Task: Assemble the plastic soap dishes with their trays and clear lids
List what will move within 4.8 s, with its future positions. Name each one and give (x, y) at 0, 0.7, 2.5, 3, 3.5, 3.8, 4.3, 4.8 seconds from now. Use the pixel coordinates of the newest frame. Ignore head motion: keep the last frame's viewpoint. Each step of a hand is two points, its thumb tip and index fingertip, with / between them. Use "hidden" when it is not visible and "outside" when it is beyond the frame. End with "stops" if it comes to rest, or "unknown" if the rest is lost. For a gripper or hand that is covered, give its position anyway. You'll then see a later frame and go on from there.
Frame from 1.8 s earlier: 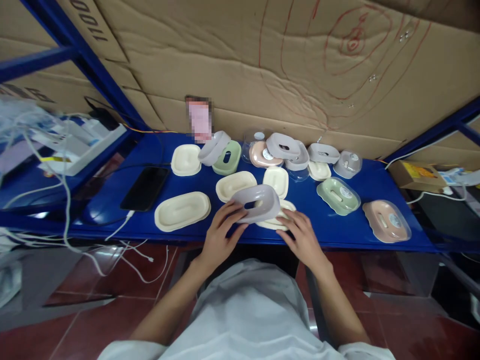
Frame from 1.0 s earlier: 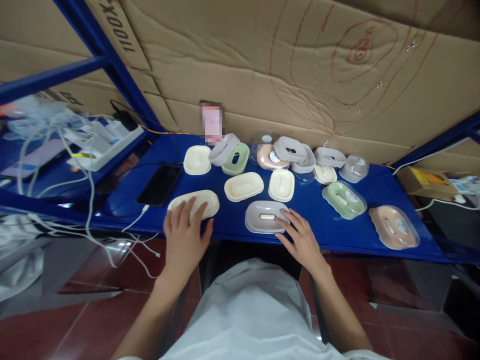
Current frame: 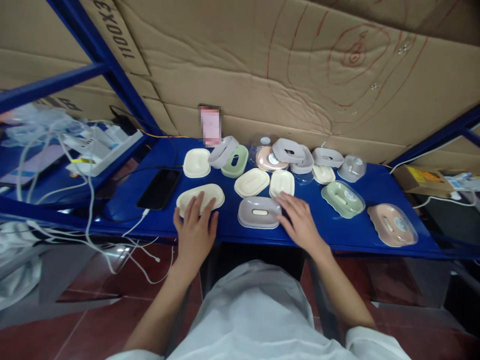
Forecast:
large lavender slotted tray: (259, 212) (258, 213) hidden (382, 180) (377, 187) stops
large clear lid with sticker: (270, 156) (269, 155) hidden (382, 177) (377, 185) stops
large cream dish base: (200, 200) (199, 200) (199, 198) (232, 214) (267, 216) (266, 218) (263, 218) (263, 222)
peach slotted tray: (269, 160) (269, 160) (269, 160) (269, 160) (269, 160) (271, 159) (280, 190) (263, 214)
left hand: (216, 213)/(218, 200) (250, 229)/(256, 219) (226, 216)/(219, 201) (238, 228)/(242, 227) (263, 226)/(266, 221) (255, 232)/(262, 227) (253, 232)/(261, 225) (256, 231)/(260, 214)
right hand: (278, 217)/(273, 201) (281, 164)/(278, 154) unknown

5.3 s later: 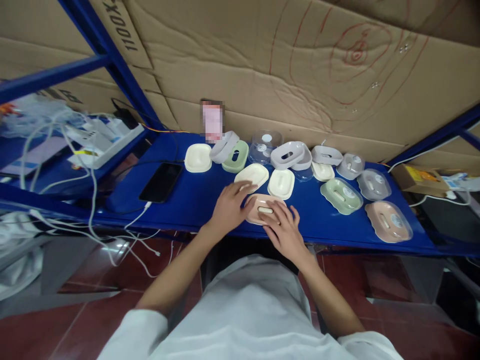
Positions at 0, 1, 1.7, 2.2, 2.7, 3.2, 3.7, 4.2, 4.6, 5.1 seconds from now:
peach slotted tray: (265, 209) (267, 208) (267, 206) (267, 207) (205, 199) stops
large clear lid with sticker: hidden (265, 206) (267, 205) (267, 205) (205, 196) stops
small cream dish base: (281, 183) (281, 183) (281, 183) (281, 183) (280, 188) (275, 194) (278, 216) (270, 212) (268, 210) (266, 209)
small lavender slotted tray: (288, 155) (288, 155) (288, 155) (288, 155) (288, 155) (284, 164) (279, 200) (271, 208) stops
small clear lid with sticker: (303, 175) (303, 175) (303, 175) (303, 175) (303, 175) (303, 175) (303, 175) (303, 175) (300, 176) (271, 200)
left hand: (254, 200)/(259, 187) (257, 223)/(269, 200) (259, 219)/(265, 200) (258, 219)/(264, 201) (203, 213)/(197, 195) (264, 218)/(277, 211) (282, 230)/(284, 212) (261, 223)/(267, 216) (259, 222)/(266, 216) (258, 221)/(262, 200)
right hand: (267, 228)/(260, 216) (270, 225)/(278, 198) (269, 224)/(277, 205) (272, 224)/(277, 207) (274, 207)/(275, 190) (280, 190)/(277, 178) (287, 223)/(280, 212) (279, 229)/(273, 220) (289, 184)/(298, 174) (286, 213)/(283, 198)

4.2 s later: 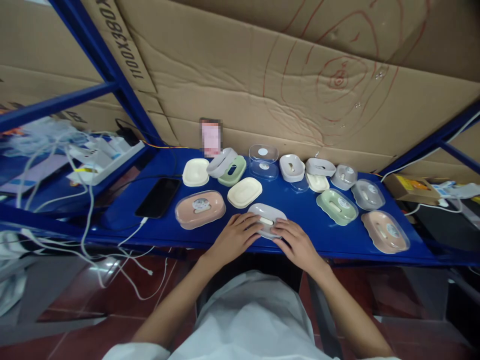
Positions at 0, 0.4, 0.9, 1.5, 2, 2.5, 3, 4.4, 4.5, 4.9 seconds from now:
small lavender slotted tray: (267, 220) (266, 219) (264, 220) (261, 221) (246, 229) (250, 191) stops
small clear lid with sticker: (299, 186) (295, 186) (267, 212) (262, 218) (246, 226) (250, 188) stops
small cream dish base: (245, 193) (245, 193) (245, 193) (245, 193) (257, 197) (276, 215) (262, 220) stops
small lavender slotted tray: (292, 167) (292, 167) (292, 167) (292, 167) (292, 167) (292, 167) (292, 188) (263, 219) stops
small clear lid with sticker: (264, 168) (264, 168) (264, 168) (264, 168) (264, 168) (264, 168) (264, 168) (274, 178) (276, 187) (279, 192)
left hand: (258, 235)/(263, 228) (256, 234)/(263, 228) (255, 233)/(258, 212) (255, 233)/(255, 210) (243, 245)/(240, 229) (263, 219)/(274, 206) (251, 231)/(257, 218) (253, 232)/(252, 211) (253, 231)/(249, 206) (253, 233)/(255, 219)
right hand: (276, 241)/(270, 232) (285, 195)/(293, 184) (282, 224)/(279, 209) (270, 241)/(264, 224) (264, 209)/(255, 198) (294, 215)/(283, 205) (295, 203)/(294, 191) (288, 179)/(284, 173) (295, 191)/(289, 183) (272, 202)/(283, 194)

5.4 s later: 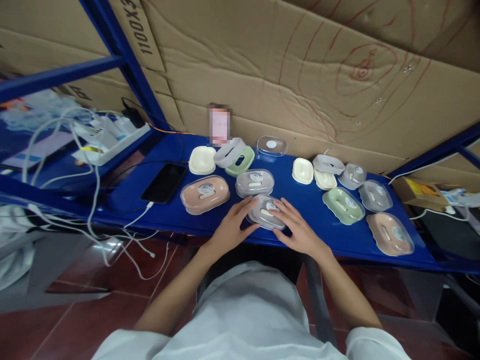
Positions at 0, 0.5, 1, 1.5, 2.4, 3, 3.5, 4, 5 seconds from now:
small lavender slotted tray: (254, 184) (254, 184) (254, 184) (269, 176) (276, 159) stops
small clear lid with sticker: (255, 181) (255, 181) (255, 181) (269, 173) (277, 155) stops
small lavender slotted tray: (267, 213) (266, 215) (280, 214) (268, 202) (276, 178) (283, 178) stops
small clear lid with sticker: (268, 210) (267, 212) (281, 211) (268, 199) (277, 175) (283, 175) stops
small cream dish base: (303, 171) (303, 171) (303, 171) (303, 171) (303, 171) (307, 169) (300, 185) (259, 222) (259, 214)
green slotted tray: (240, 161) (240, 161) (240, 161) (240, 161) (240, 161) (247, 172) (245, 176) (255, 207) (259, 212)
small clear lid with sticker: (271, 145) (271, 145) (271, 145) (271, 145) (290, 207) (291, 204) (291, 204) (291, 204) (307, 202)
left hand: (257, 224)/(258, 199) (258, 227)/(259, 203) (254, 212)/(250, 190) (265, 220)/(271, 203) (263, 186)/(268, 170) (248, 186)/(249, 183) (236, 197)/(239, 187) (241, 219)/(252, 212) (241, 186)/(244, 180)
right hand: (274, 232)/(267, 213) (271, 234)/(261, 217) (284, 234)/(280, 215) (293, 177)/(282, 167) (300, 212)/(296, 209) (302, 181)/(299, 178) (307, 210)/(303, 200) (281, 227)/(267, 219) (289, 219)/(284, 201)

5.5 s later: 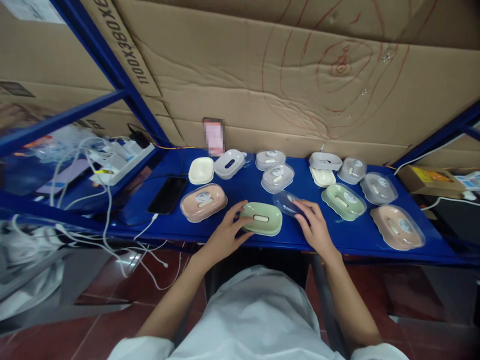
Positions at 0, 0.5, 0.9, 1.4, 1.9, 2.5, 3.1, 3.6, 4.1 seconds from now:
green slotted tray: (261, 218) (260, 214) (262, 214) (263, 216) (264, 215) (265, 214) (271, 216) (303, 196) (303, 196)
small clear lid with sticker: (289, 204) (259, 211) (261, 213) (263, 213) (263, 214) (264, 212) (271, 213) (303, 193) (303, 193)
small lavender slotted tray: (229, 163) (229, 163) (229, 163) (229, 163) (229, 163) (229, 163) (229, 163) (235, 164) (243, 177)
left hand: (250, 231)/(254, 223) (255, 228)/(251, 204) (255, 228)/(253, 206) (255, 229)/(253, 207) (255, 229)/(255, 210) (256, 228)/(255, 211) (255, 225)/(256, 209) (238, 177)/(238, 170) (223, 168)/(210, 165)
right hand: (297, 217)/(293, 201) (263, 230)/(257, 213) (265, 231)/(259, 214) (267, 232)/(259, 219) (268, 233)/(264, 216) (271, 232)/(266, 209) (278, 230)/(274, 208) (287, 219)/(280, 207) (283, 222)/(274, 212)

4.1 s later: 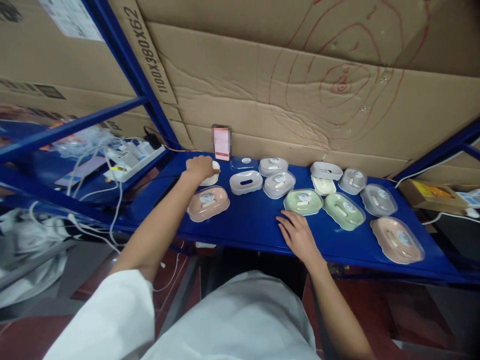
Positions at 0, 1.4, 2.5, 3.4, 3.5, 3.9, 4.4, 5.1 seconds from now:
peach slotted tray: (209, 204) (209, 204) (206, 183) (207, 184) (207, 184) (205, 182) (241, 170) (246, 162)
large clear lid with sticker: (209, 201) (209, 201) (206, 180) (207, 181) (207, 181) (205, 179) (241, 167) (246, 159)
green slotted tray: (303, 203) (303, 203) (303, 203) (303, 203) (303, 203) (302, 204) (285, 207) (263, 207)
small clear lid with sticker: (303, 200) (303, 200) (303, 200) (303, 200) (303, 200) (302, 201) (285, 204) (264, 204)
small cream dish base: (209, 174) (251, 229) (244, 205) hidden hidden hidden hidden hidden
small lavender slotted tray: (246, 182) (258, 225) (246, 203) (249, 205) (250, 205) (229, 201) (251, 191) (251, 180)
small clear lid with sticker: (244, 163) (244, 163) (244, 164) (249, 202) (250, 202) (230, 198) (251, 188) (251, 177)
left hand: (228, 172)/(216, 168) (243, 242)/(250, 233) (249, 176)/(251, 165) (248, 217)/(253, 197) (248, 217)/(252, 197) (231, 214)/(232, 194) (249, 201)/(253, 183) (250, 187)/(252, 170)
right hand: (282, 227)/(274, 217) (260, 246)/(254, 234) (259, 224)/(253, 209) (261, 223)/(259, 201) (260, 222)/(258, 201) (296, 214)/(301, 195) (285, 221)/(287, 202) (271, 219)/(267, 199)

